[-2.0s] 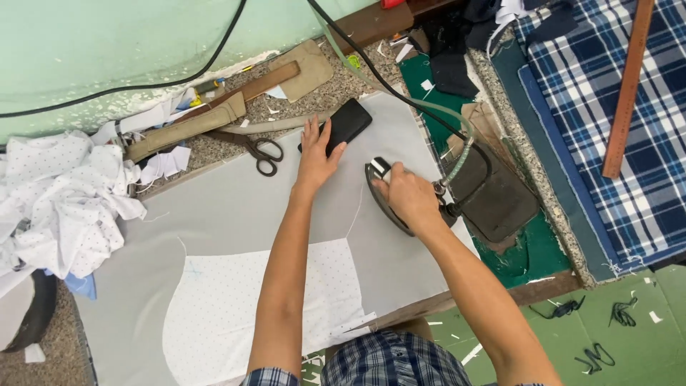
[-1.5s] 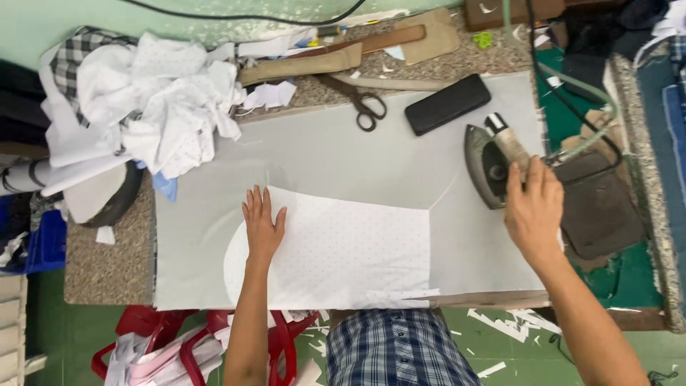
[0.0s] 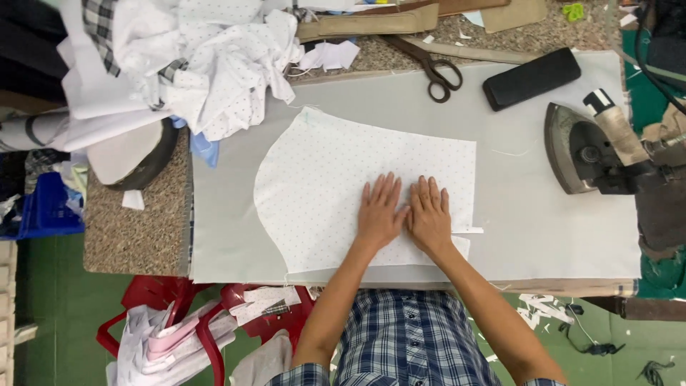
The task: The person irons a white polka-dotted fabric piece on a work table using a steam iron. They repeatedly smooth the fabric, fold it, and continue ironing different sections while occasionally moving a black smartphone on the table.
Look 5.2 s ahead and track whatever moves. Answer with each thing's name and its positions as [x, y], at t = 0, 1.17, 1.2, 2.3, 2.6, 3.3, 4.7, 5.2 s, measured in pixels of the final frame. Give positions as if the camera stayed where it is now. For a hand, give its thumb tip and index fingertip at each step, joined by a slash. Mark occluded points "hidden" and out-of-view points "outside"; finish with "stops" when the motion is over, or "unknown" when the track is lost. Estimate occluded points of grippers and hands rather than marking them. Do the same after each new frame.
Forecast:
steam iron: [595, 150] [595, 150] [595, 150] [592, 203] [501, 188] [369, 214] [399, 211] [406, 215]
black smartphone: [532, 78] [532, 78] [532, 78] [345, 175] [278, 186] [278, 194] stops
left hand: [410, 208]/[401, 180] [388, 196]/[370, 171] [394, 191]/[375, 164] [351, 196]/[334, 174] [288, 205]/[271, 186] [513, 243]/[474, 221] [514, 244]/[501, 247] [511, 242]/[500, 244]
right hand: [409, 208]/[411, 185] [552, 236]/[579, 224] [565, 234]/[591, 220] [580, 192]/[599, 173] [492, 192]/[498, 163] [344, 222]/[356, 204] [375, 212]/[383, 195] [375, 219]/[388, 201]

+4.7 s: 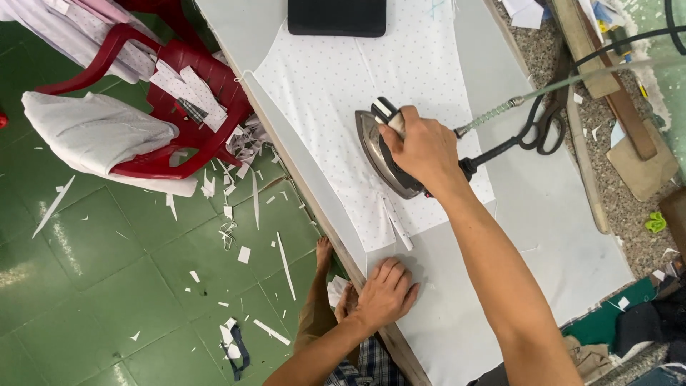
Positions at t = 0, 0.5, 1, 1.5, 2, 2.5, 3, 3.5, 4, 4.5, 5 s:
steam iron: [397, 152] [397, 161] [404, 178] [407, 182] [405, 182] [409, 191] [420, 217] [424, 228] [426, 217] [425, 209] [389, 221]
black smartphone: [337, 14] [337, 14] [337, 14] [337, 14] [337, 14] [337, 14] [337, 14] [337, 14] [343, 7] [345, 14] [387, 81]
white polka-dotted fabric piece: [370, 102] [370, 102] [370, 102] [365, 111] [363, 112] [366, 112] [371, 115] [387, 100] stops
left hand: [418, 283]/[408, 274] [416, 281]/[408, 272] [416, 283]/[411, 272] [418, 268]/[412, 238] [416, 267]/[408, 239] [412, 266]/[408, 242] [366, 226]/[359, 226] [297, 127]/[284, 103] [322, 33]/outside [346, 32]/[366, 3] [381, 95]/[410, 83]
right hand: [384, 126]/[405, 126] [376, 129]/[401, 136] [386, 148]/[408, 154] [393, 155]/[410, 163] [389, 157]/[409, 162] [393, 163]/[414, 171] [407, 189]/[425, 198] [414, 202]/[431, 210] [413, 197]/[428, 184] [423, 178]/[437, 183] [409, 204]/[410, 225]

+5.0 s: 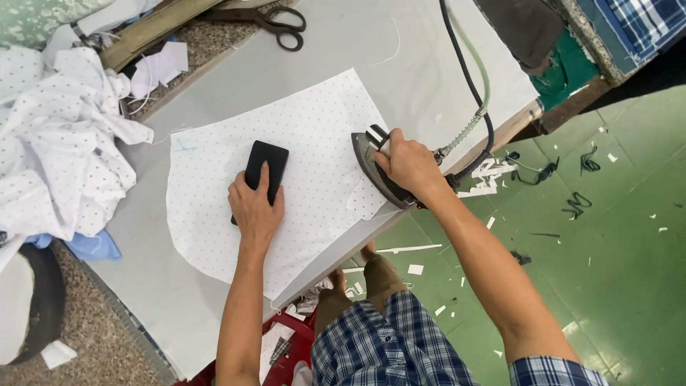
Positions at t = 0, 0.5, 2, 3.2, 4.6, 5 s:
steam iron: [392, 169] [384, 160] [389, 171] [383, 165] [380, 154] [386, 150]
black smartphone: [262, 180] [253, 180] [289, 177] [292, 178] stops
left hand: [278, 186]/[266, 163] [273, 184]/[254, 159] [305, 180]/[291, 154] stops
right hand: [377, 155]/[394, 150] [373, 144]/[391, 142] [376, 150]/[395, 151] [370, 149]/[387, 144] [365, 122]/[387, 131] [372, 114]/[392, 124]

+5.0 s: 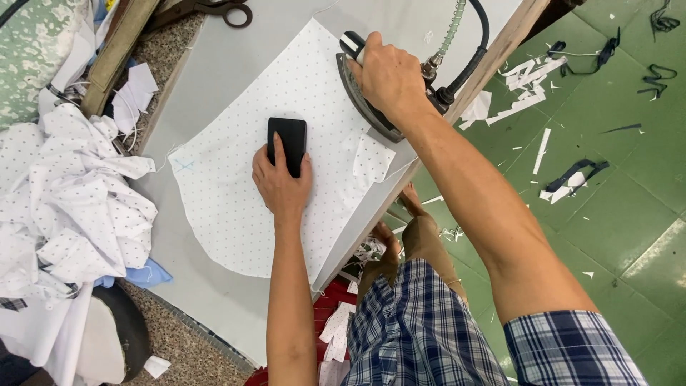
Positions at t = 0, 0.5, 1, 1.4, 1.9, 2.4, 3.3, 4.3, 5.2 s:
steam iron: [378, 94] [386, 85] [390, 79] [393, 76] [398, 70] [407, 61] outside outside outside
black smartphone: [286, 157] [288, 157] [288, 156] [287, 155] [287, 154] [288, 155] [324, 67] [283, 117] [285, 126]
left hand: [304, 155]/[274, 134] [304, 155]/[276, 135] [305, 155]/[275, 134] [304, 154]/[275, 134] [304, 154]/[276, 133] [305, 154]/[277, 134] [348, 85]/[336, 50] [505, 51]/[495, 51] [307, 129]/[281, 119]
right hand: [349, 59]/[376, 62] [358, 49]/[385, 50] [364, 41]/[392, 44] [367, 36]/[394, 39] [373, 40]/[403, 25] [381, 29]/[412, 21] outside outside outside

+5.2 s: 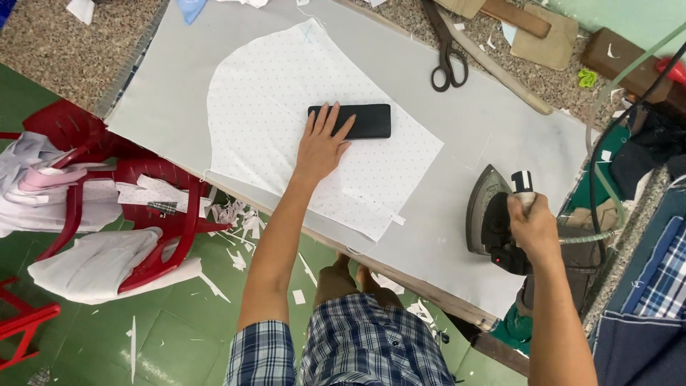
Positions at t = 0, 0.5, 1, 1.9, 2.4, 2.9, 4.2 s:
steam iron: [501, 218] [487, 216] [310, 174] [357, 205] [354, 206] [345, 199] [278, 182]
black smartphone: [349, 121] [267, 111] stops
left hand: [350, 140]/[355, 116] [273, 131]/[267, 107] [408, 250]/[392, 223] [438, 250]/[427, 242] [433, 250]/[426, 248] [433, 250]/[426, 251] [428, 226]/[400, 206]
right hand: [511, 199]/[530, 199] [485, 196]/[506, 190] [287, 168]/[294, 150] [331, 195]/[349, 187] [331, 197]/[350, 190] [322, 189]/[341, 183] [247, 181]/[268, 162]

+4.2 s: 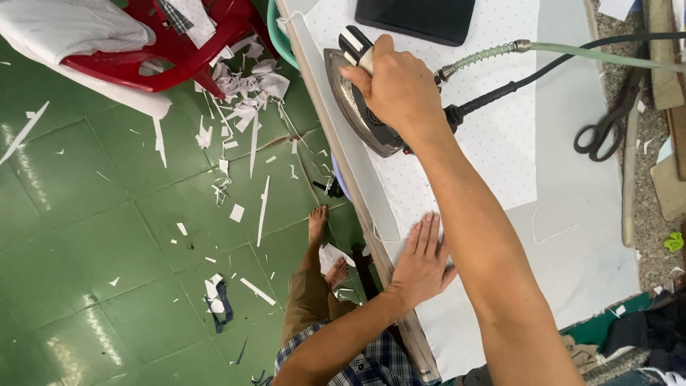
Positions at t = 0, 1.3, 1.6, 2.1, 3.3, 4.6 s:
steam iron: [373, 101] [409, 199] [411, 203] [430, 196] [428, 191] [421, 207]
black smartphone: [416, 16] [416, 16] [416, 16] [422, 1] [426, 1] [303, 226]
left hand: [460, 265]/[451, 226] [456, 274]/[455, 264] [442, 347]/[430, 339] [404, 45]/outside [423, 32]/outside [314, 228]/[312, 209]
right hand: [342, 67]/[383, 68] [395, 173]/[419, 177] [394, 178]/[421, 179] [396, 182]/[419, 179] [395, 180]/[412, 172] [397, 187]/[415, 188]

